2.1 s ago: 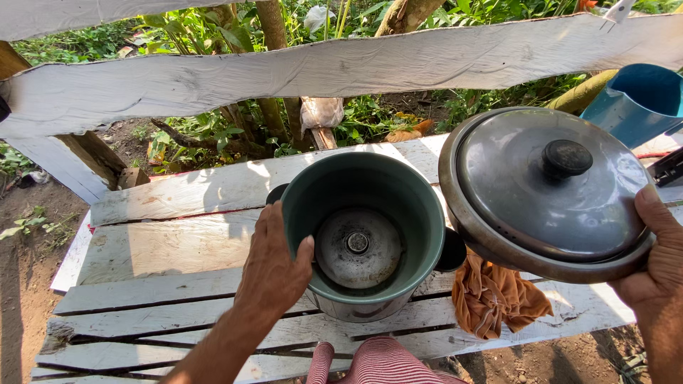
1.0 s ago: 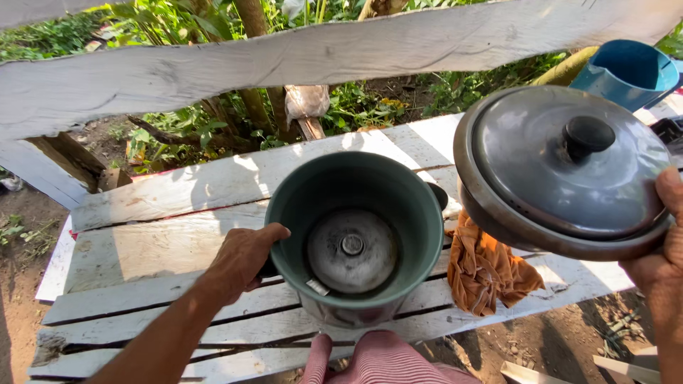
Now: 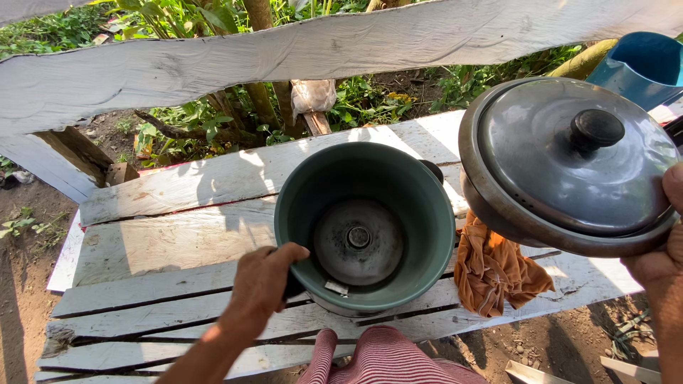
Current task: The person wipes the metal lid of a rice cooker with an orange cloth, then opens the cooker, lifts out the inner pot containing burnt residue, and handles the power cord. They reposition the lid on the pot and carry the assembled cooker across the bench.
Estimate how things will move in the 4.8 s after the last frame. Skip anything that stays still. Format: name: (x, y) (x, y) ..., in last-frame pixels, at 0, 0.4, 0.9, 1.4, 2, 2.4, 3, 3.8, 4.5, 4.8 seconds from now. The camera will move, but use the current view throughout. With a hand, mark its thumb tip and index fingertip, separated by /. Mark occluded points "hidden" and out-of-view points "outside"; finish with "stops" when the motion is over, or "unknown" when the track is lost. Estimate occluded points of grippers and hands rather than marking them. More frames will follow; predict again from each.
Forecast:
rice cooker body with green interior: (364, 228) (358, 231) (351, 231) (350, 229) (348, 224) (355, 225) (356, 225) (353, 219) (355, 220) (357, 224)
inner pot with black-knobbed metal lid: (571, 167) (570, 170) (563, 176) (569, 177) (573, 179) (572, 177) (556, 173) (559, 172) (561, 171) (567, 170)
left hand: (298, 253)/(295, 272) (288, 218)/(273, 248) (330, 267)/(312, 294) (310, 274)/(307, 305) (288, 244)/(274, 267) (298, 231)/(277, 284) (332, 281)/(333, 310) (295, 234)/(285, 277) (285, 207)/(272, 239) (293, 237)/(289, 276)
right hand: (662, 168)/(634, 166) (670, 168)/(638, 166) (664, 175)/(634, 178) (674, 177)/(645, 176) (682, 186)/(652, 188) (678, 188)/(647, 188) (661, 176)/(630, 178) (662, 177)/(627, 183) (665, 171)/(631, 175) (673, 175)/(639, 176)

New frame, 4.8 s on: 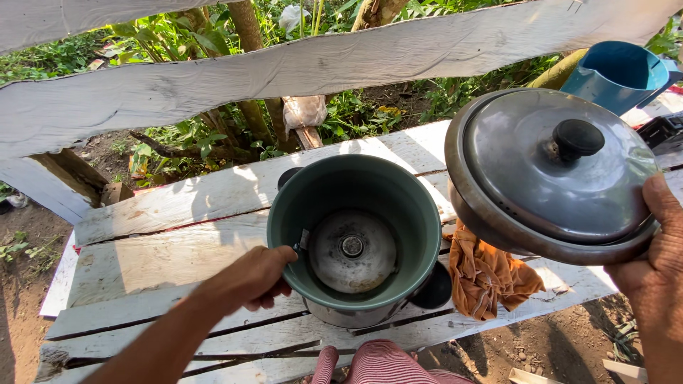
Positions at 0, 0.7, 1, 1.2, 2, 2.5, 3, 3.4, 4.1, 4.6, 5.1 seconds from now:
rice cooker body with green interior: (353, 236) (363, 242) (363, 242) (366, 240) (373, 255) (367, 230) (370, 250) (373, 252) (361, 287) (361, 287) hidden
inner pot with black-knobbed metal lid: (554, 176) (551, 182) (558, 181) (561, 182) (577, 176) (563, 174) (562, 171) (551, 162) (429, 159) (375, 226) (368, 245)
left hand: (290, 251)/(287, 290) (285, 243)/(284, 307) (275, 193)/(253, 219) (316, 190)/(278, 194) (308, 225)/(299, 249) (307, 229)/(301, 251) (305, 239)/(298, 263) (312, 236)/(279, 252) (268, 129)/(294, 160) (268, 180)/(289, 207) (274, 223)/(287, 236)
right hand: (653, 177)/(622, 179) (649, 186)/(622, 188) (658, 190)/(629, 192) (665, 192)/(638, 199) outside/(664, 191) (675, 182)/(644, 187) (674, 180)/(638, 181) (658, 169)/(624, 169) (539, 142)/(516, 138) (463, 193)/(445, 195) (432, 213)/(450, 243)

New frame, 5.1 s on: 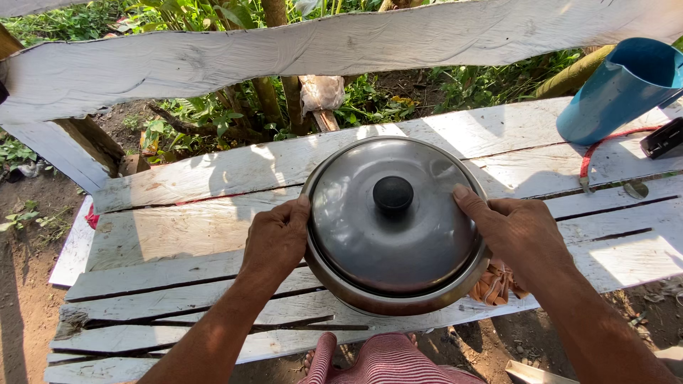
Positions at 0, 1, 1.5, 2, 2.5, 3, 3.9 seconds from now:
rice cooker body with green interior: hidden hidden (379, 296) (514, 247) (571, 211) (589, 208) (609, 197)
inner pot with black-knobbed metal lid: (395, 224) (400, 231) (427, 220) (571, 184) (655, 170) outside outside
left hand: (305, 197)/(314, 213) (312, 207)/(313, 245) (339, 183)/(329, 216) (482, 121)/(461, 158) (578, 108)/(551, 137) (621, 124)/(587, 140) (644, 118)/(606, 128)
right hand: (462, 194)/(475, 227) (497, 180)/(496, 205) (516, 187)/(496, 211) outside/(669, 198) outside outside outside

